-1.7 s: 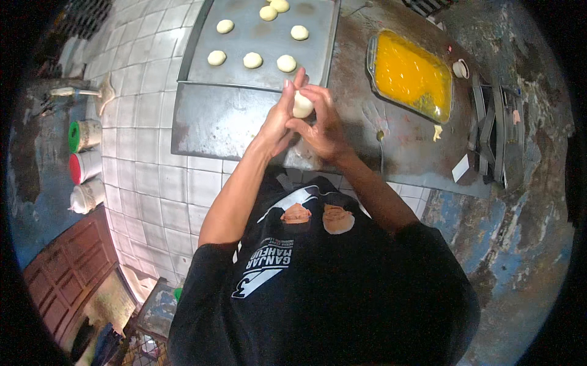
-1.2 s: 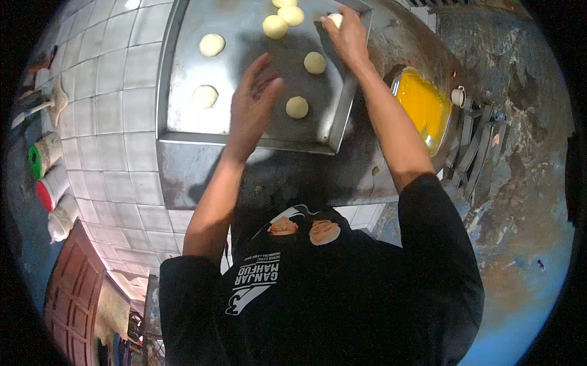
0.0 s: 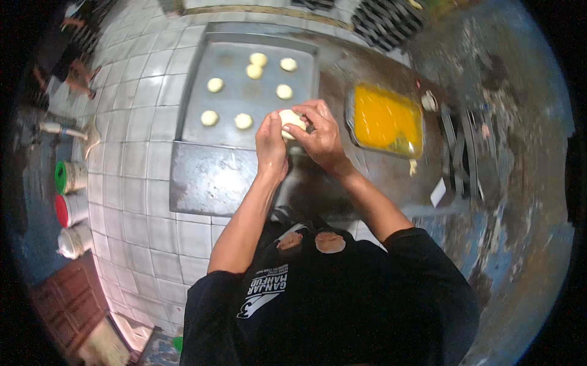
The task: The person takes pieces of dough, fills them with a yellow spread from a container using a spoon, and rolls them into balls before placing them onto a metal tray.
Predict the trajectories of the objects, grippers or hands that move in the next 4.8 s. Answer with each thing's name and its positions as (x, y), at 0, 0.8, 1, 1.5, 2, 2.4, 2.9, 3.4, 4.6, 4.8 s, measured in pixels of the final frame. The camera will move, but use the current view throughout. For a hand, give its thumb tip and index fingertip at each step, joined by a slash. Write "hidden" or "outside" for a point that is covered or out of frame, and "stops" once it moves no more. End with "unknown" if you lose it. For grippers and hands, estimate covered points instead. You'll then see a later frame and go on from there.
pale dough ball: (290, 124) (334, 217) (341, 189) (340, 137) (362, 145) (373, 191) (382, 220) (352, 228) (258, 108) (244, 91)
metal spoon: (364, 190) (364, 190) (359, 185) (374, 144) (363, 166) (367, 176) (371, 187) stops
left hand: (269, 113)/(281, 114) (344, 224)/(346, 213) (355, 206)/(353, 185) (353, 145)/(349, 130) (366, 146)/(365, 132) (383, 206)/(386, 184) (406, 229)/(401, 220) (380, 242)/(372, 227) (211, 119)/(204, 110) (235, 93)/(229, 78)
right hand: (291, 127)/(295, 109) (358, 209)/(358, 205) (361, 196)/(362, 195) (382, 148)/(381, 149) (377, 184)/(377, 173) (392, 198)/(397, 185) (397, 233)/(404, 222) (394, 247)/(401, 230) (239, 100)/(233, 86) (252, 74)/(249, 75)

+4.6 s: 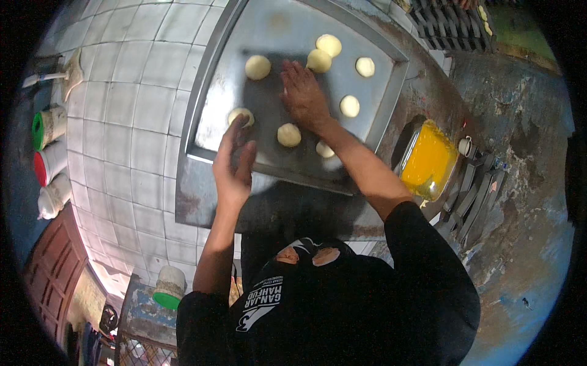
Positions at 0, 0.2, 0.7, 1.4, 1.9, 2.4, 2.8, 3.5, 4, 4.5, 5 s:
pale dough ball: (316, 127) (300, 91) stops
pale dough ball: (318, 61) (314, 62) (399, 94) (372, 249) (398, 217) (403, 187) (392, 212) (395, 218) (403, 185) (412, 190) (398, 253)
metal spoon: (383, 209) (383, 209) (383, 209) (383, 209) (378, 203) (364, 201) (365, 195) (407, 194) (411, 180) (406, 206) (388, 219)
left hand: (252, 140)/(240, 116) (294, 101)/(289, 73) (357, 90)/(359, 84) (362, 241)/(361, 231) (393, 225)/(396, 205) (397, 189)/(397, 173) (386, 211)/(385, 196) (394, 219)/(397, 191) (400, 189)/(400, 174) (406, 188)/(413, 176) (397, 256)/(399, 243)
right hand: (284, 92)/(282, 72) (316, 66)/(309, 60) (392, 99)/(399, 88) (374, 256)/(376, 250) (379, 219)/(381, 214) (372, 223)/(371, 220) (353, 207)/(351, 208) (399, 209)/(399, 204) (413, 188)/(410, 193) (405, 226)/(406, 219) (406, 264)/(415, 258)

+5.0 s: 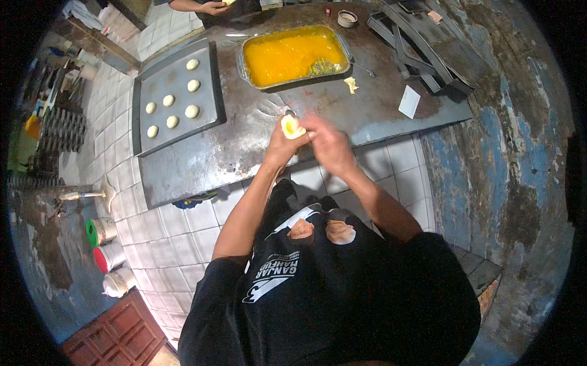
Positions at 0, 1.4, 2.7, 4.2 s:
pale dough ball: (293, 126) (203, 142) (150, 90) (150, 90)
left hand: (311, 135)/(300, 122) (175, 134)/(193, 123) (125, 146)/(120, 143) (150, 142)/(149, 140)
right hand: (318, 130)/(312, 111) (185, 149)/(183, 127) (176, 121)/(177, 119) (210, 99)/(213, 81)

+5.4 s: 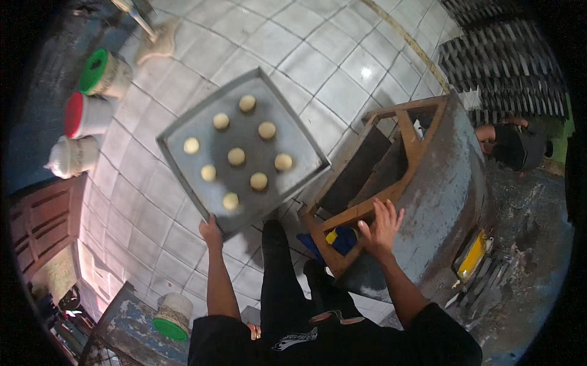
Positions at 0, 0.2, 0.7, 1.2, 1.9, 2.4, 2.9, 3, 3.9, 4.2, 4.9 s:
pale dough ball: (247, 103) (261, 88) (283, 87) (290, 92) (290, 92) (290, 92) (290, 92) (290, 92) hidden hidden hidden
pale dough ball: (237, 156) (250, 127) (269, 114) (274, 119) (274, 119) (274, 119) (274, 119) (274, 119) hidden hidden hidden
pale dough ball: (191, 145) (213, 114) (242, 98) (249, 103) (249, 103) (249, 103) (249, 103) (249, 103) hidden hidden hidden
square metal baking tray: (240, 153) (251, 126) (269, 115) (278, 136) stops
left hand: (213, 213)/(214, 213) (222, 178)/(221, 180) (243, 144)/(237, 144) (242, 180)/(242, 173) (288, 356)/(280, 350) outside outside outside (353, 358)/(352, 354) (361, 356)/(359, 352) (379, 342)/(375, 339)
right hand: (362, 224)/(376, 205) (367, 226)/(378, 208) (374, 234)/(383, 220) (363, 220)/(376, 204) (329, 338)/(330, 335) (291, 345)/(290, 344) (295, 349)/(297, 344) (298, 346)/(300, 341) (343, 335)/(339, 331) (349, 337)/(348, 332) (396, 332)/(396, 325)

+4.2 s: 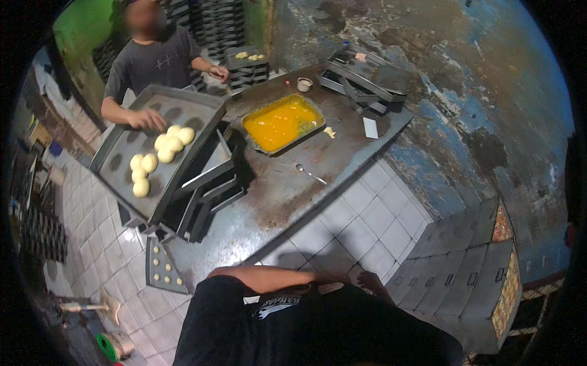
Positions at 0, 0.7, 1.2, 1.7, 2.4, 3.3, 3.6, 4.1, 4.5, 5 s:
pale dough ball: (186, 135) (186, 135) (186, 135) (186, 135) (189, 134) (331, 158) (315, 202) (273, 165) (263, 148) (263, 151)
metal spoon: (309, 173) (309, 173) (309, 173) (309, 173) (309, 173) (309, 173) (309, 173) (307, 171) (302, 133) (284, 137)
left hand: (343, 289)/(343, 287) (354, 255)/(353, 256) (345, 243)/(349, 239) (333, 259)/(330, 249) (185, 156)/(175, 146) (312, 153)/(308, 154) (318, 206)/(311, 200) (285, 164)/(273, 159) (274, 149)/(262, 142) (271, 150)/(260, 145)
right hand: (366, 274)/(360, 272) (358, 226)/(356, 221) (351, 219)/(346, 217) (347, 214)/(342, 211) (188, 128)/(191, 122) (336, 156)/(329, 151) (318, 191)/(315, 187) (315, 175)/(313, 173) (309, 139)/(308, 138) (292, 139)/(294, 143)

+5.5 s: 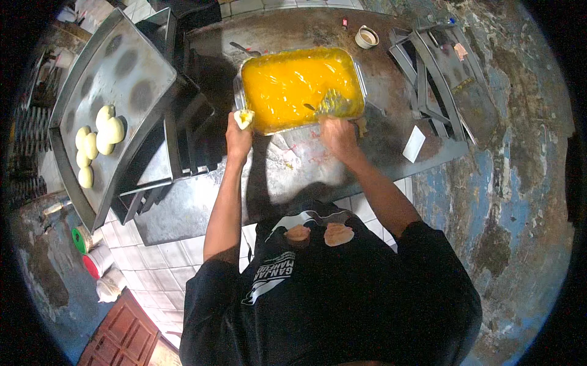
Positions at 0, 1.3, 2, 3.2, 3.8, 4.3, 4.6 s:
pale dough ball: (243, 118) (332, 185) (328, 242) (280, 248) (146, 224) (135, 102) (132, 99)
left hand: (252, 122)/(244, 115) (348, 186)/(335, 168) (339, 230)/(336, 210) (293, 229)/(285, 209) (151, 209)/(122, 183) (120, 221)/(99, 212) (108, 199)/(86, 189)
right hand: (319, 128)/(323, 129) (358, 184)/(361, 157) (341, 217)/(347, 185) (312, 241)/(305, 212) (137, 201)/(149, 195) (143, 104)/(133, 87) (102, 80)/(116, 78)

